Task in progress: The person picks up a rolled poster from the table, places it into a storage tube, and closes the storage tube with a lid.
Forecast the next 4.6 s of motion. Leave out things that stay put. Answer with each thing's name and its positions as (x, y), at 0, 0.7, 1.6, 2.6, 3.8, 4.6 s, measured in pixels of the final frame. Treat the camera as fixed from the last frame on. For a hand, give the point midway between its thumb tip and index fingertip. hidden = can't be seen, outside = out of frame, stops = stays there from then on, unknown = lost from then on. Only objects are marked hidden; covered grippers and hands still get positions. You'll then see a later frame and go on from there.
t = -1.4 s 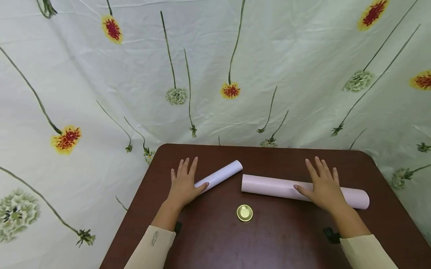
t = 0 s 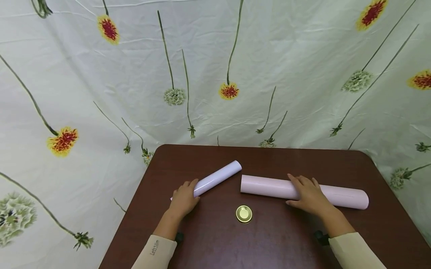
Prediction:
pink storage tube: (304, 191) (304, 192) (309, 186) (311, 185) (315, 187) (315, 187)
right hand: (279, 187) (279, 188) (285, 181) (289, 179) stops

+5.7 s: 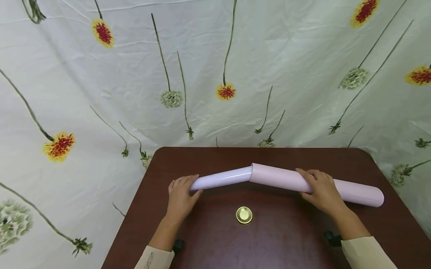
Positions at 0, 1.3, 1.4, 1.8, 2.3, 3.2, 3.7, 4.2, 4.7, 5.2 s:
pink storage tube: (316, 185) (314, 187) (315, 187) (315, 188) (312, 190) (311, 191) stops
left hand: (192, 183) (181, 182) (182, 181) (184, 181) (182, 179) (186, 177) (185, 174) (180, 171) (182, 172) (185, 172)
right hand: (289, 181) (287, 184) (289, 184) (288, 185) (287, 187) (283, 187) stops

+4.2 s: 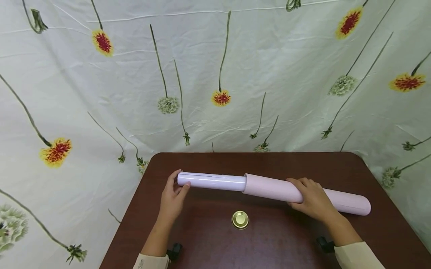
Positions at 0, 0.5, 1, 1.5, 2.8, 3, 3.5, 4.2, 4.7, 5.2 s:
white rolled poster: (215, 182) (216, 182) (219, 184) (221, 186) (225, 189) stops
left hand: (177, 176) (178, 177) (181, 177) (184, 180) (192, 184) (193, 184) (196, 184) (200, 184) stops
right hand: (280, 191) (278, 191) (277, 192) (275, 193) (274, 195) stops

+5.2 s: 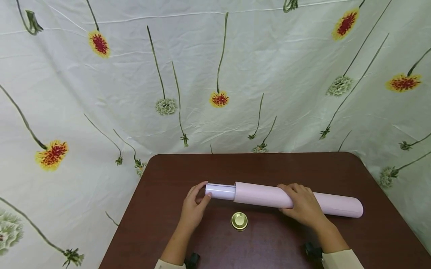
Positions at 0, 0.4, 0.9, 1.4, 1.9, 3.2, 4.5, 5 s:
left hand: (202, 187) (202, 187) (203, 188) (205, 190) (208, 191) (217, 194) (218, 200) (226, 211)

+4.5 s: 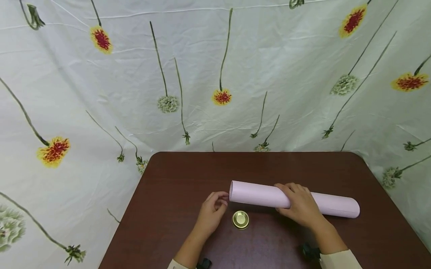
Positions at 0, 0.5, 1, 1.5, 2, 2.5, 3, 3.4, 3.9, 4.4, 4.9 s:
round gold lid: (240, 219) (240, 219) (241, 219) (242, 219) (238, 208) (228, 195) (225, 191) (223, 189) (223, 187) (224, 186) (228, 188)
left hand: (219, 199) (227, 210) (234, 219) (232, 219) (229, 209) (221, 193) (217, 188) (215, 187) (215, 183) (216, 183) (219, 185)

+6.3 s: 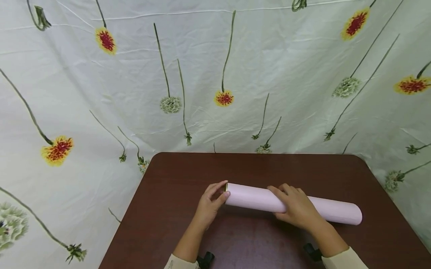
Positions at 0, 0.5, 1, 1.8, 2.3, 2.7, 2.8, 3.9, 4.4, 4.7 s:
pink storage tube: (292, 204) (290, 203) (290, 203) (285, 206) (283, 208) (273, 204) (270, 203) (254, 197) stops
round gold lid: (226, 190) (222, 194) (220, 197) hidden hidden hidden hidden hidden hidden hidden
left hand: (221, 186) (217, 182) (217, 188) (219, 191) (215, 192) (209, 189) (205, 188) (192, 186) stops
right hand: (262, 200) (260, 200) (259, 200) (252, 204) (249, 205) (251, 202) (253, 201) (298, 189) (294, 191) (293, 190)

